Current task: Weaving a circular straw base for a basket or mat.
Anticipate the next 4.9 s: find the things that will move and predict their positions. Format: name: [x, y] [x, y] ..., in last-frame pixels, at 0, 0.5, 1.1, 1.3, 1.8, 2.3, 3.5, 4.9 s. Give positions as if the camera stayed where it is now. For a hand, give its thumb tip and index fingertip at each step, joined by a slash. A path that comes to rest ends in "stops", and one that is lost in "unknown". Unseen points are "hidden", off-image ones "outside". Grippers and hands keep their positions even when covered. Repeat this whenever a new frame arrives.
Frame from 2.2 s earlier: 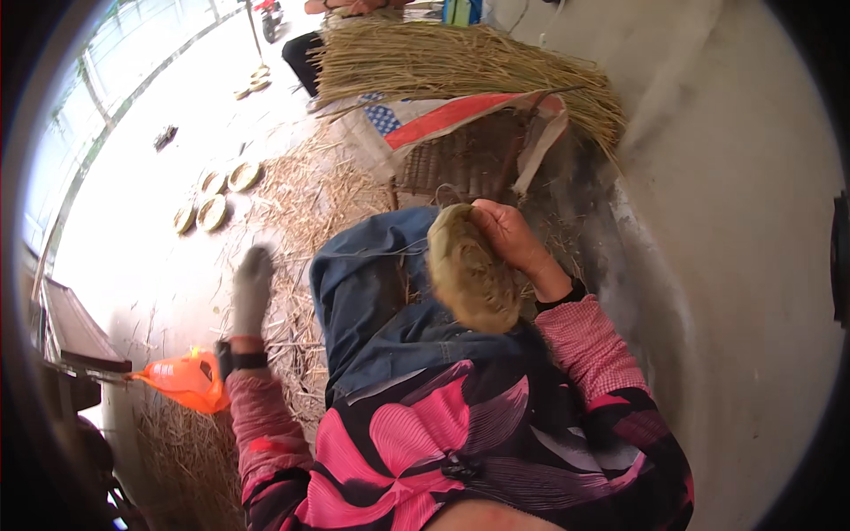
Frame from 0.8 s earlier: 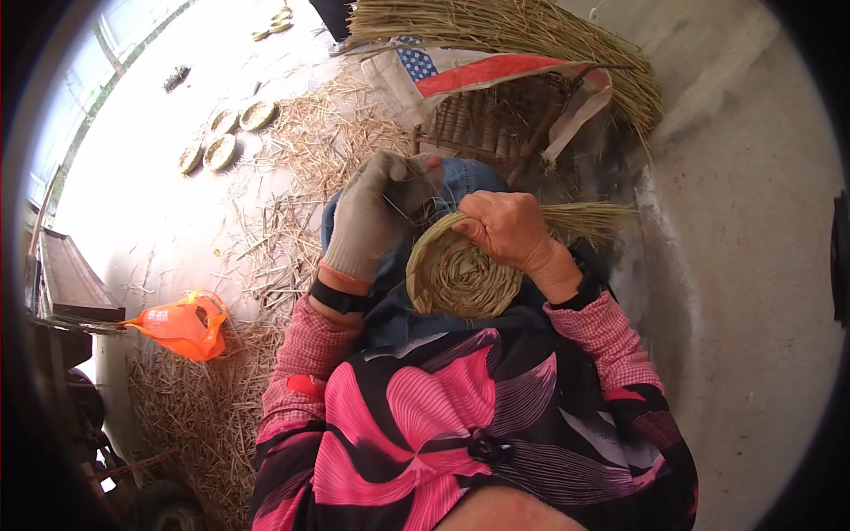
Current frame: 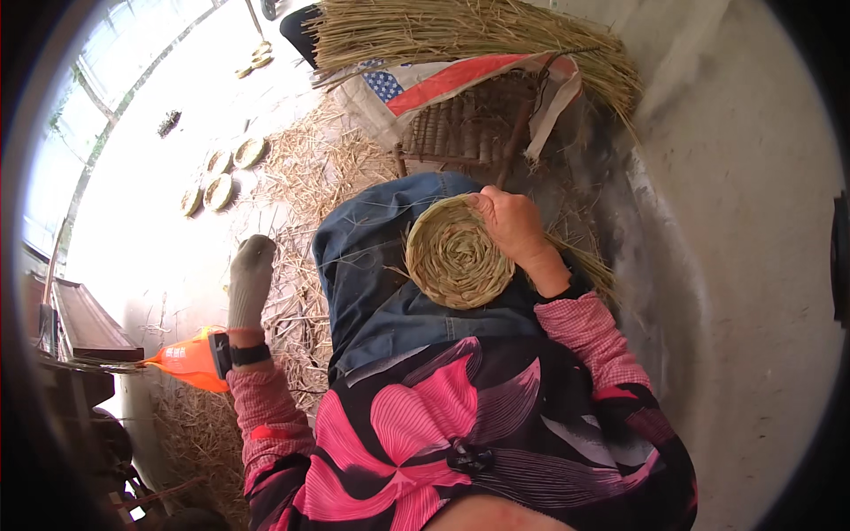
coiled straw basket base: [460, 252] [453, 263] [436, 271] [424, 270] [414, 273] [423, 272] [438, 282] [431, 276]
left hand: [271, 243]/[272, 243] [377, 301]/[384, 286] [422, 238]/[416, 212] [402, 229]/[401, 216] [399, 227]/[407, 228] [408, 228]/[411, 229] [431, 245]/[422, 230] [425, 237]/[414, 232]
right hand: [469, 194]/[484, 205] [458, 209]/[476, 218] [444, 227]/[453, 212] [525, 200]/[528, 176] [535, 319]/[534, 316] [525, 356]/[526, 355] [406, 79]/[400, 50] [687, 37]/[676, 36]

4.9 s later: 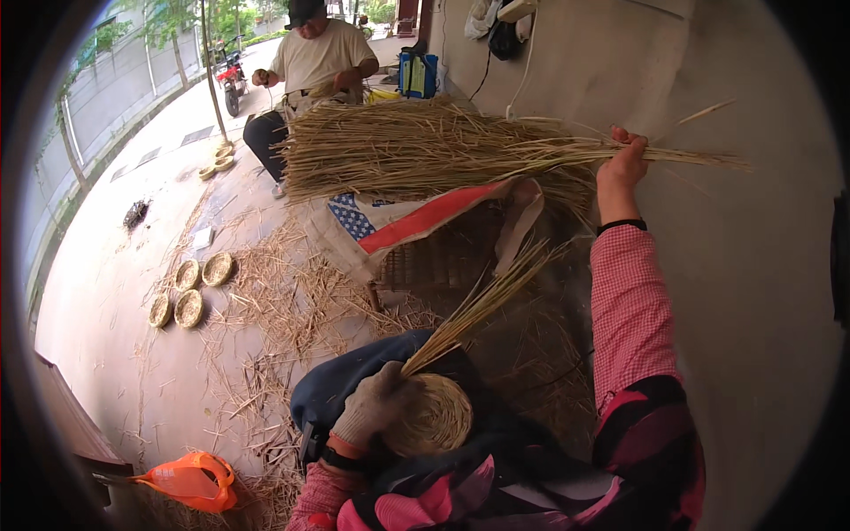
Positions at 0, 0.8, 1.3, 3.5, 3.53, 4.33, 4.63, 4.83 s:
small bunch of straw stalks: [622, 151] [649, 300] [601, 336] [315, 347] [314, 349] [353, 327] [353, 339] [352, 354]
left hand: [418, 385]/[405, 378] [384, 379]/[370, 362] [402, 323]/[402, 259] [268, 350]/[270, 335] [268, 351]/[269, 340] [250, 459]/[250, 460] [259, 443]/[248, 449] [267, 402]/[262, 387]
right hand: [640, 136]/[631, 137] [646, 291]/[645, 284] [593, 349]/[589, 358] [340, 349]/[345, 343] [337, 351]/[342, 344] [381, 324]/[384, 322] [375, 340]/[378, 337] [367, 356]/[373, 353]

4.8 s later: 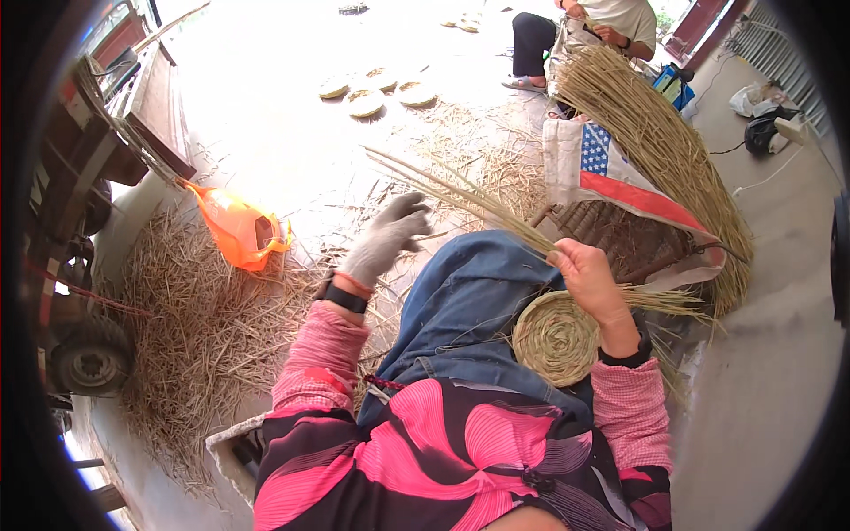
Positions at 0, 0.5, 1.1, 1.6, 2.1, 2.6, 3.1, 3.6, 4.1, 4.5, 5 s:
coiled straw basket base: [556, 339] [556, 339] [556, 339] [556, 339] [556, 339] [556, 339] [556, 339] [556, 339] [556, 339] [561, 344] [536, 338]
small bunch of straw stalks: [538, 242] [550, 243] [591, 277] [646, 355] [635, 351] [623, 326] [615, 321] [659, 331] [637, 380] [622, 377] [622, 375]
left hand: [424, 213]/[419, 200] [395, 220]/[387, 218] [461, 148]/[481, 157] [635, 269]/[633, 284] [588, 180]/[621, 196] [553, 149]/[606, 183] [558, 150]/[595, 179] [591, 184]/[627, 219] [589, 324]/[617, 310] [568, 341]/[570, 329] [577, 293]/[576, 282]
right hand: [551, 254]/[553, 255] [561, 255]/[562, 255] [628, 317]/[630, 309] [617, 311]/[623, 305] [615, 303]/[614, 300] [595, 279]/[594, 265] [584, 279]/[580, 274] [640, 284]/[637, 280] [598, 345]/[607, 338] [577, 342]/[571, 335] [562, 350]/[567, 348]

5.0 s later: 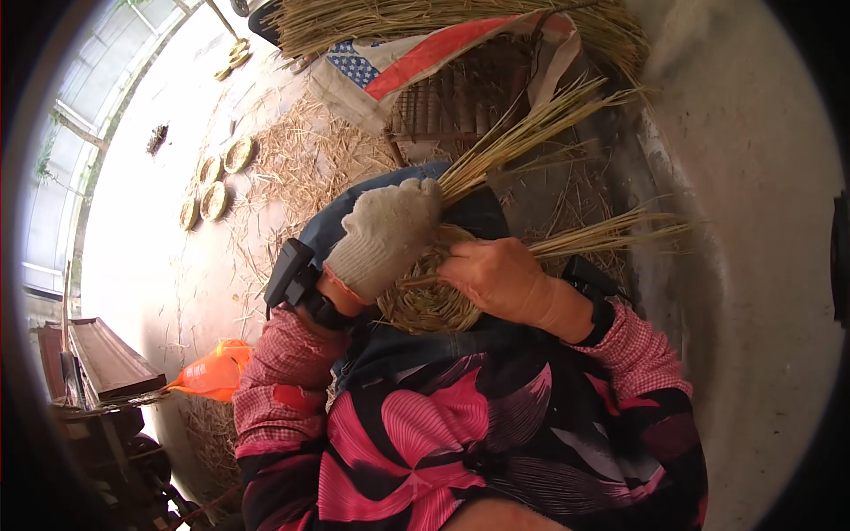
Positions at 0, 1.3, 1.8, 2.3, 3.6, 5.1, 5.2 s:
coiled straw basket base: [432, 280] [435, 276] [435, 278] [435, 276] [445, 284] [442, 268] [445, 267]
small bunch of straw stalks: [545, 248] [551, 170] [556, 170] [567, 169] [558, 216] hidden hidden
left hand: [423, 212]/[414, 202] [416, 200]/[418, 193] [427, 201]/[425, 199] [420, 235]/[418, 223] [432, 256]/[418, 241] [380, 256]/[392, 226] [409, 280]/[431, 259]
right hand: [447, 283]/[450, 277] [467, 206]/[468, 205] [456, 212]/[459, 214] [459, 209]/[462, 209] [444, 245]/[460, 229] [458, 226]/[470, 223] [457, 222]/[469, 220]

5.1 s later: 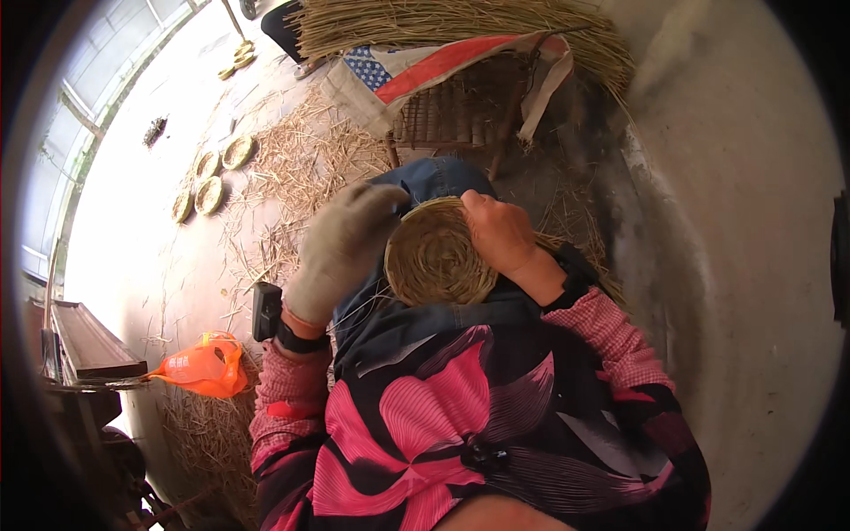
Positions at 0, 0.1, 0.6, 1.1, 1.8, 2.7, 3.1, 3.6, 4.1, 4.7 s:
coiled straw basket base: [441, 252] [444, 251] [450, 242] [449, 243] [451, 249] [457, 232] [463, 256] [452, 260] [452, 259] [461, 249]
long metal needle with thread: hidden hidden hidden [386, 225] hidden hidden [482, 166] [451, 173] [452, 176] [344, 161]
left hand: [393, 224]/[406, 198] [416, 251]/[437, 232] [322, 240]/[319, 221] [369, 255]/[368, 248] [421, 239]/[420, 228] [425, 239]/[423, 231] [362, 191]/[364, 152] [432, 210]/[429, 203] [410, 224]/[414, 203] [352, 137]/[367, 151]
right hand: [459, 210]/[470, 209] [459, 207]/[469, 206] [470, 197]/[480, 196] [467, 199]/[478, 198] [462, 205]/[475, 203] [480, 193]/[488, 190] [484, 208]/[488, 199] [460, 210]/[463, 205] [439, 226]/[462, 211] [441, 217]/[463, 200]

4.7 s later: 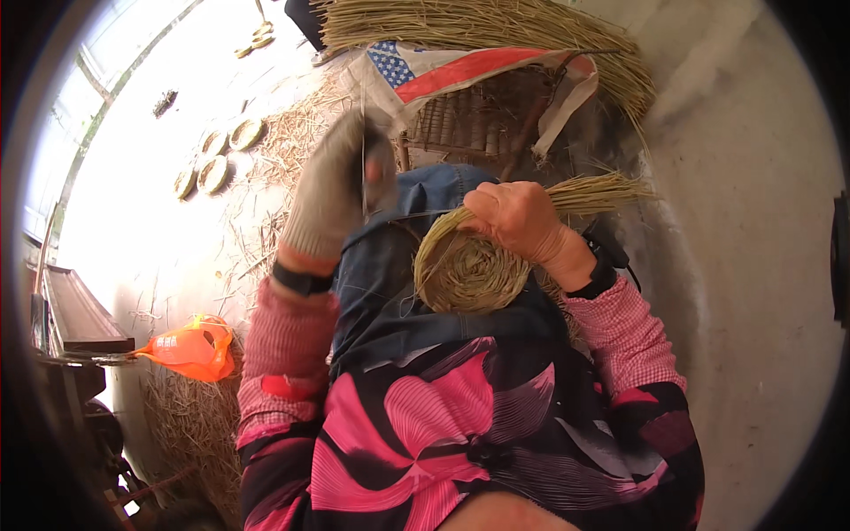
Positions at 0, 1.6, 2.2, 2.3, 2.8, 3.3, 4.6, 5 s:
coiled straw basket base: [471, 263] [455, 271] [454, 272] [454, 272] [458, 274] [446, 282] [434, 296] [434, 295]
long metal needle with thread: [364, 162] hidden hidden hidden hidden [456, 204] hidden [409, 212]
left hand: [376, 138]/[388, 153] [206, 320]/[201, 316] [398, 276]/[401, 256] [401, 276]/[401, 258] [459, 283]/[470, 251] [380, 241]/[393, 232] [424, 249]/[429, 226] [407, 160]/[408, 163]
right hand: [454, 228]/[479, 213] [469, 226]/[480, 220] [458, 226]/[473, 223] [458, 226]/[473, 224] [455, 230]/[468, 225] [460, 236]/[475, 237] [434, 249]/[452, 249] [428, 257]/[446, 251]

